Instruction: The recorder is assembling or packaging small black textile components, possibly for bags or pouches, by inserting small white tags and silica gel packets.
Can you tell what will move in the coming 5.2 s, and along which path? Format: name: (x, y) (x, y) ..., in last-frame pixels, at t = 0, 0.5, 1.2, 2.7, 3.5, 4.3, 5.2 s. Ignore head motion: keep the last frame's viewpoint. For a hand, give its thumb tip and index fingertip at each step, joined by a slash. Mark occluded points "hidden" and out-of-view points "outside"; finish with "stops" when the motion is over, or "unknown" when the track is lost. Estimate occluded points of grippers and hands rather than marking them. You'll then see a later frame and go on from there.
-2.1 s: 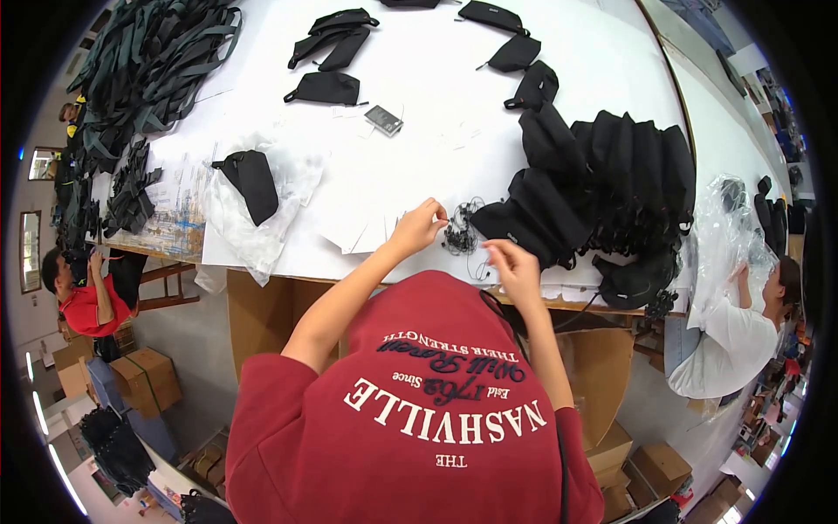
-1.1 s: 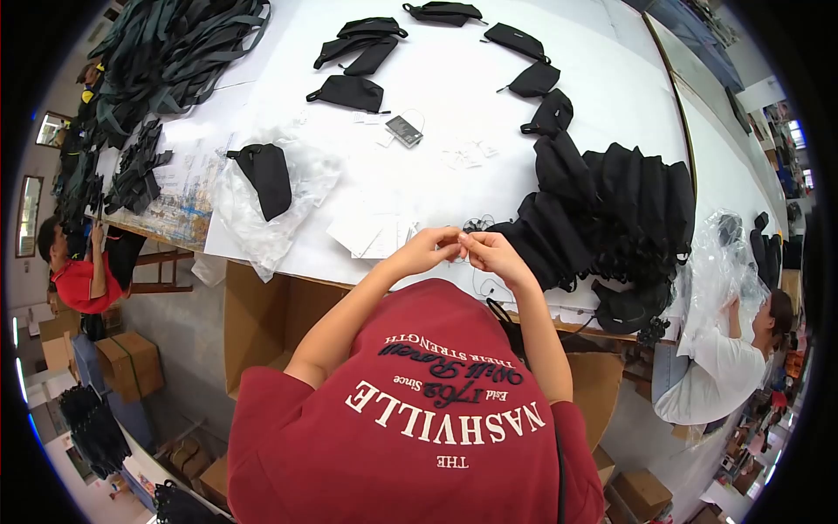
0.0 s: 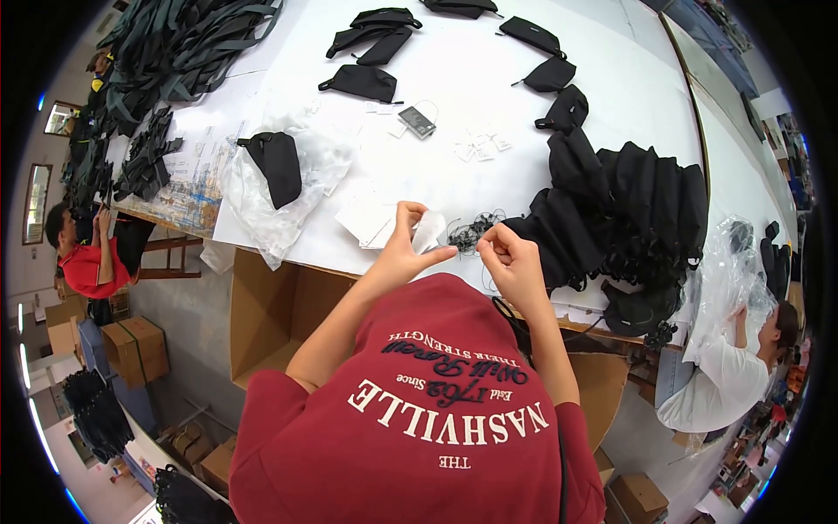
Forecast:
black zippered pouch: (385, 46) (385, 46) (385, 46) (412, 86) (464, 208) (459, 224) (454, 229)
black zippered pouch: (363, 83) (363, 83) (363, 83) (366, 80) (458, 159) (453, 183) (453, 183)
black and white hang tag: (428, 231) (446, 244) (448, 273) (491, 220) (496, 225) (455, 253) (460, 222)
thin black tag string: (482, 262) (475, 245) (471, 246) (502, 231) (503, 234) (459, 263) (484, 255)
left hand: (441, 236)/(423, 209) (459, 250)/(454, 244) (457, 239)/(463, 245) (381, 94)/(365, 94) (454, 207)/(443, 193) (447, 262)/(445, 252) (468, 254)/(468, 255)
right hand: (482, 245)/(488, 248) (477, 245)/(484, 251) (476, 251)/(484, 248) (504, 226)/(503, 231) (508, 235)/(503, 237) (465, 266)/(467, 265) (494, 252)/(492, 247)

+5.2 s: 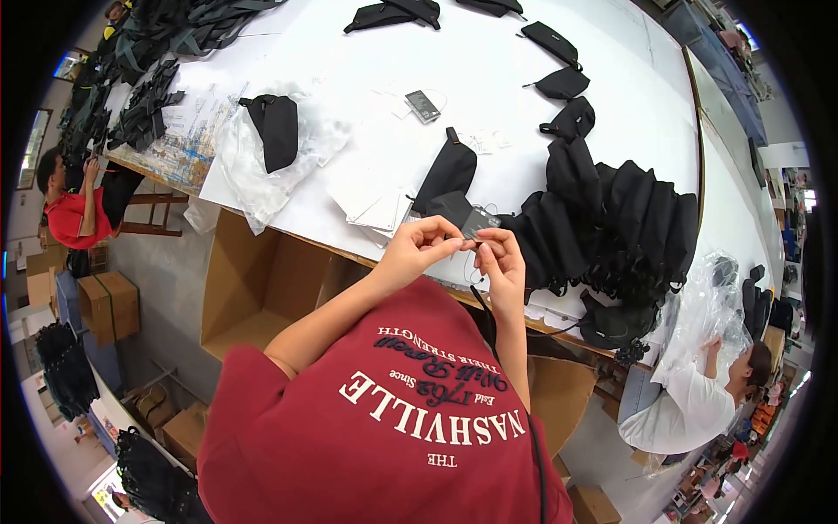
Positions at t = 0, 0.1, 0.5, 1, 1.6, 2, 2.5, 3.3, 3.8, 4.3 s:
black zippered pouch: (445, 216) (445, 215) (442, 212) (442, 206) (445, 205) (445, 211) (450, 236) (481, 257) (481, 294) (467, 291)
left hand: (456, 243)/(456, 244) (460, 246)/(459, 248) (461, 248)/(457, 249) (466, 237)/(461, 238) (470, 236)/(465, 238) (462, 245)/(463, 244) (474, 308)/(474, 303) (461, 242)/(492, 232) (446, 266)/(461, 256) (431, 282)/(449, 279)
right hand: (482, 245)/(481, 240) (482, 245)/(481, 240) (479, 237)/(477, 238) (485, 225)/(480, 227) (486, 226)/(481, 227) (479, 234)/(473, 238) (443, 236)/(465, 224) (478, 253)/(477, 249) (475, 263)/(475, 283) (468, 264)/(486, 277)

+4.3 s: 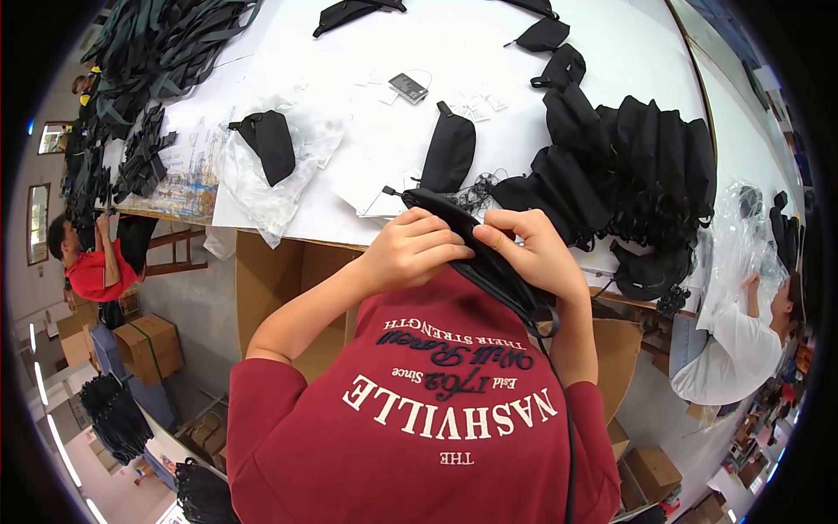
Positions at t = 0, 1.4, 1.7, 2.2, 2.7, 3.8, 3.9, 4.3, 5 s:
black zippered pouch: (484, 259) (434, 218) (446, 225) (466, 234) (477, 241) (427, 188) (423, 183) (396, 155) (354, 204)
black and white hang tag: hidden (498, 184) (478, 205) hidden hidden hidden hidden hidden hidden
left hand: (447, 257)/(463, 250) (422, 226)/(418, 217) (435, 233)/(435, 223) (450, 234)/(452, 221) (470, 112)/(461, 96) (435, 200)/(437, 180) (442, 195)/(442, 178) (390, 157)/(389, 142) (330, 206)/(348, 205)
right hand: (477, 229)/(501, 241) (514, 188)/(520, 174) (497, 199)/(491, 184) (475, 222)/(477, 222) (496, 269)/(491, 253) (464, 199)/(460, 185) (465, 195)/(459, 182) (510, 187)/(504, 180) (481, 205)/(483, 203)

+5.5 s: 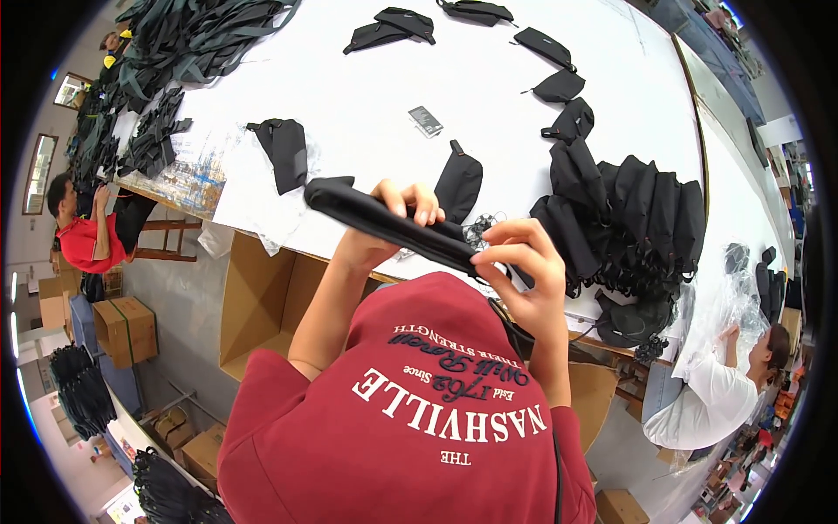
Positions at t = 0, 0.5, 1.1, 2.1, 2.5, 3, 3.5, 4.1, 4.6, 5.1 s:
black zippered pouch: (393, 227) (403, 228) (379, 244) (445, 269) (416, 224) (451, 250) (437, 240) (443, 230) (462, 243) (429, 193)
left hand: (383, 236)/(393, 221) (403, 233)/(408, 224) (374, 235)/(367, 231) (454, 246)/(463, 221) (415, 179)/(435, 192) (457, 212)/(471, 206) (390, 185)/(445, 213) (427, 219)/(459, 210) (457, 232)/(474, 222) (415, 170)/(440, 182)
right hand: (486, 263)/(483, 252) (467, 285)/(467, 269) (468, 281)/(470, 271) (497, 192)/(495, 171) (455, 265)/(465, 262) (499, 212)/(506, 212) (463, 260)/(475, 260) (472, 243)/(474, 231) (512, 194)/(519, 185) (449, 279)/(451, 272)

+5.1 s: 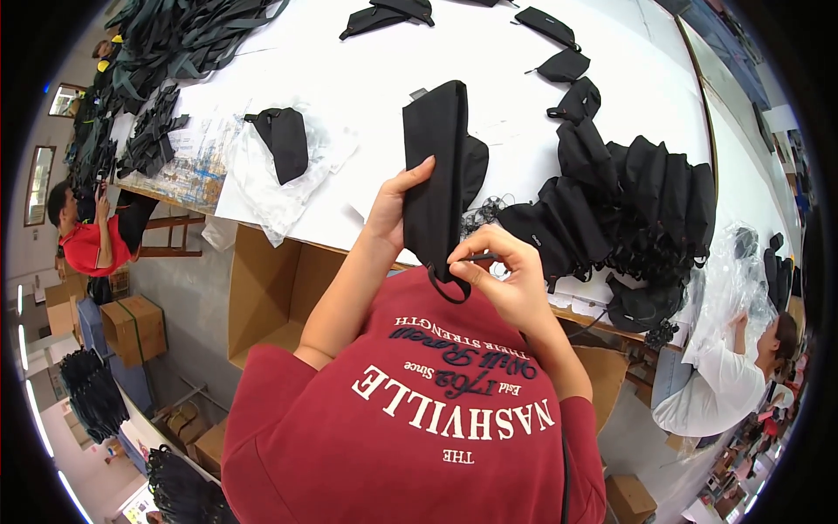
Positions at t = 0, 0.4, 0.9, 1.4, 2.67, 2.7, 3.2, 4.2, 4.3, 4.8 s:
black zippered pouch: (433, 181) (467, 183) (543, 216) stops
black and white hang tag: hidden hidden hidden hidden (378, 200) (379, 198) (434, 212) (439, 208) (437, 201) (469, 216)
thin black tag string: hidden hidden hidden (502, 260) (443, 221) (444, 222) (461, 201) (448, 172) (452, 168) (472, 212)
left hand: (419, 157)/(444, 168) (437, 176)/(457, 172) (451, 240)/(451, 232) (440, 230)/(441, 225) (387, 210)/(356, 172) (385, 207)/(355, 171) (436, 214)/(432, 195) (441, 161)/(443, 169) (449, 144)/(452, 152) (464, 135)/(445, 140)
right hand: (457, 269)/(459, 261) (490, 232)/(480, 197) (566, 243)/(573, 223) (508, 252)/(504, 244) (449, 226)/(457, 221) (449, 225)/(457, 219) (462, 210)/(470, 206) (452, 177)/(458, 182) (461, 169)/(465, 174) (476, 213)/(478, 214)

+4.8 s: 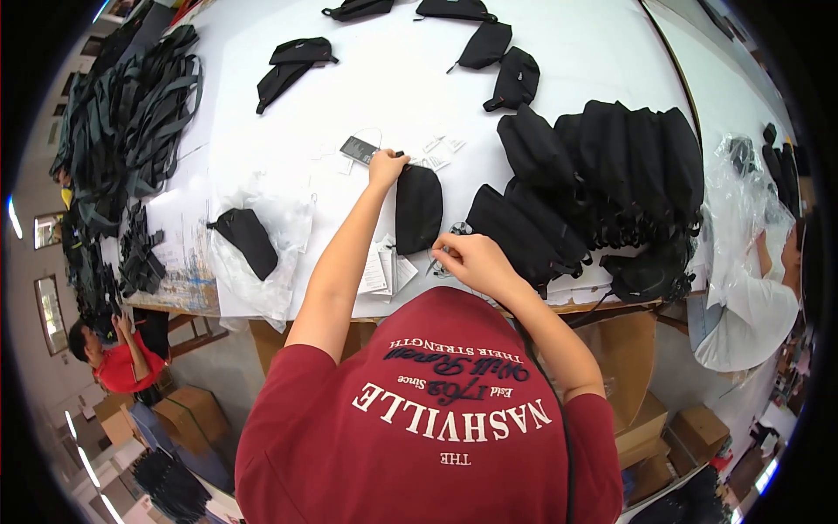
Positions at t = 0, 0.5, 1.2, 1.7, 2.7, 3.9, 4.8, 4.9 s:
black zippered pouch: (418, 207) (444, 250) (424, 255) (440, 273) (443, 281) (451, 265) (474, 240) (474, 239)
black and white hang tag: (431, 261) (464, 261) (479, 275) (454, 301) (449, 307) (486, 308) (488, 263) (504, 265)
thin black tag string: (433, 255) (470, 238) (466, 241) (458, 264) (448, 269) (485, 271) (514, 258) hidden
left hand: (413, 157)/(398, 168) (452, 243)/(460, 237) (429, 249)/(428, 247) (440, 279)/(442, 278) (441, 280)/(441, 281) (444, 284)/(445, 269) (460, 256)/(451, 249) (464, 257)/(452, 249)
right hand: (437, 256)/(440, 254) (471, 242)/(471, 242) (477, 243)/(478, 231) (473, 258)/(471, 251) (456, 260)/(455, 267) (489, 255)/(486, 259) (520, 259)/(520, 256) (503, 271)/(519, 247)

